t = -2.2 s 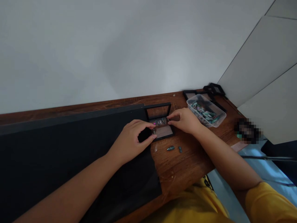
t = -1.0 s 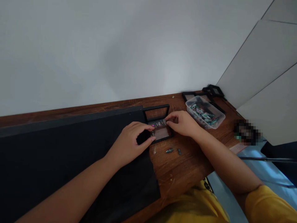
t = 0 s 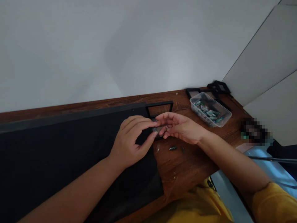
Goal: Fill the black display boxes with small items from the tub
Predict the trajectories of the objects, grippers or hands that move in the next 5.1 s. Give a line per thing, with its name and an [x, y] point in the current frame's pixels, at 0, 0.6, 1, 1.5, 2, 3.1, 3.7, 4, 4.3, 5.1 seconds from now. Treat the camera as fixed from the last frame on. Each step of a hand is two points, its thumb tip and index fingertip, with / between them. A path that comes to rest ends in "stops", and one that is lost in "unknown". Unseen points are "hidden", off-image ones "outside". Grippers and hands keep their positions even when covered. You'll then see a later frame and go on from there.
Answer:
left hand: [154, 129]/[158, 126] [162, 136]/[162, 134] [159, 131]/[159, 132] [152, 127]/[154, 130] [151, 126]/[155, 122] [154, 130]/[156, 125] [159, 135]/[160, 130] [158, 137]/[159, 135] [155, 136]/[157, 136] [158, 136]/[160, 135]
right hand: [165, 135]/[158, 119] [160, 140]/[152, 121] [162, 136]/[154, 118] [171, 126]/[161, 116] [172, 128]/[160, 124] [158, 133]/[156, 131] [159, 134]/[155, 136] [158, 136]/[154, 139] [157, 136]/[151, 133] [157, 140]/[155, 135]

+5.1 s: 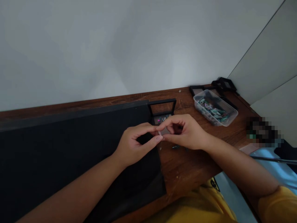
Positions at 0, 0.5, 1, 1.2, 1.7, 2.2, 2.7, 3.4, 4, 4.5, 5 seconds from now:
slim pink press-on nail: [160, 133] [167, 126] [165, 131] stops
pink press-on nail with shiny gem: hidden hidden hidden hidden hidden hidden hidden hidden [157, 130] [159, 133] [164, 130]
left hand: [161, 134]/[163, 133] [151, 123]/[155, 118] [161, 132]/[159, 127] [161, 132]/[158, 127] [162, 133]/[157, 129] [161, 131]/[159, 127] [168, 137]/[166, 131] [164, 132]/[164, 137] [156, 129]/[154, 138] [160, 133]/[160, 141] [158, 133]/[159, 135]
right hand: [160, 138]/[158, 133] [168, 130]/[164, 125] [166, 136]/[162, 128] [168, 134]/[166, 127] [169, 134]/[167, 133] [164, 130]/[164, 128] [168, 101]/[155, 118] [161, 111]/[152, 121] [165, 135]/[159, 124] [158, 144]/[155, 140] [161, 136]/[161, 131]

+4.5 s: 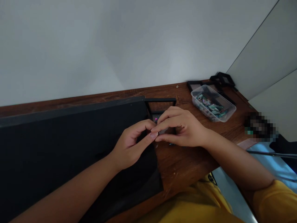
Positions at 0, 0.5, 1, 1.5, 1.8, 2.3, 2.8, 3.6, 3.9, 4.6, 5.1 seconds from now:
pale translucent press-on nail: [157, 146] [157, 146] [157, 146] [161, 144] [161, 148] hidden hidden [161, 155] [161, 155] [159, 156] [168, 123]
pink press-on nail with shiny gem: [155, 130] [160, 127] [165, 129] stops
left hand: [156, 130]/[156, 138] [153, 129]/[154, 132] [162, 144]/[150, 149] [162, 144]/[156, 147] [158, 147]/[159, 150] [152, 160]/[151, 162] [153, 154]/[150, 157] [155, 150]/[152, 153] [157, 160]/[151, 158] [162, 157]/[151, 160] [154, 130]/[146, 135]
right hand: [153, 141]/[150, 137] [157, 133]/[157, 128] [165, 131]/[163, 127] [166, 120]/[169, 119] [165, 120]/[167, 119] [164, 126]/[164, 123] [163, 125]/[164, 122] [163, 155]/[162, 151] [161, 159]/[163, 150] [160, 158]/[163, 158] [162, 122]/[169, 118]

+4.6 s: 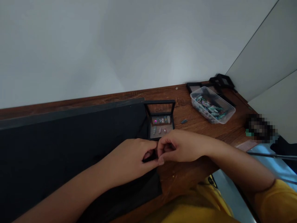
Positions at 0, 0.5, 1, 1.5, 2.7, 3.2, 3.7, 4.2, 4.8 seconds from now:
long teal press-on nail: [172, 146] [172, 146] [172, 146] [172, 146] [172, 146] [172, 146] [173, 146] [172, 121] [172, 126]
pale translucent press-on nail: [159, 159] [168, 125] [169, 128] [169, 127] [169, 128] hidden hidden hidden hidden
left hand: [162, 159]/[151, 162] [153, 132]/[146, 137] [155, 132]/[155, 125] [156, 133]/[155, 128] stops
right hand: [160, 161]/[162, 160] [162, 124]/[168, 120] [168, 126]/[168, 120] [167, 122]/[166, 119] [170, 132]/[165, 122] [173, 138]/[171, 130] [175, 150]/[173, 147] [174, 122]/[173, 122] [178, 125]/[174, 127]

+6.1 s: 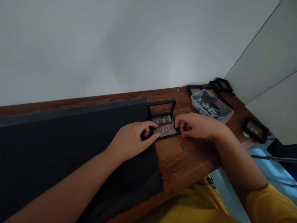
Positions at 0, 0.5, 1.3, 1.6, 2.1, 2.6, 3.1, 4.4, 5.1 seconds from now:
long teal press-on nail: [179, 131] [173, 123] [173, 126] [172, 126] [174, 127] [168, 134] [168, 134] [172, 129] [172, 132]
right hand: [184, 133]/[178, 129] [174, 126]/[177, 124] [178, 127]/[175, 127] [176, 125]/[172, 127] [179, 125]/[173, 126] [171, 136]/[170, 134] [171, 137]/[169, 136] [176, 126]/[174, 127] [174, 133]/[171, 134]

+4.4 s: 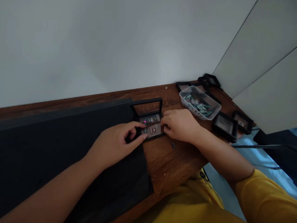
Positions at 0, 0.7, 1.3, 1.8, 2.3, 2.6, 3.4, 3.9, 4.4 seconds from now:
right hand: [165, 125]/[164, 126] [164, 132]/[160, 134] [164, 130]/[160, 130] [162, 128]/[163, 128] [164, 128]/[158, 124] [164, 129]/[158, 125] [164, 130]/[160, 124] [164, 132]/[161, 125] [164, 135]/[162, 128]

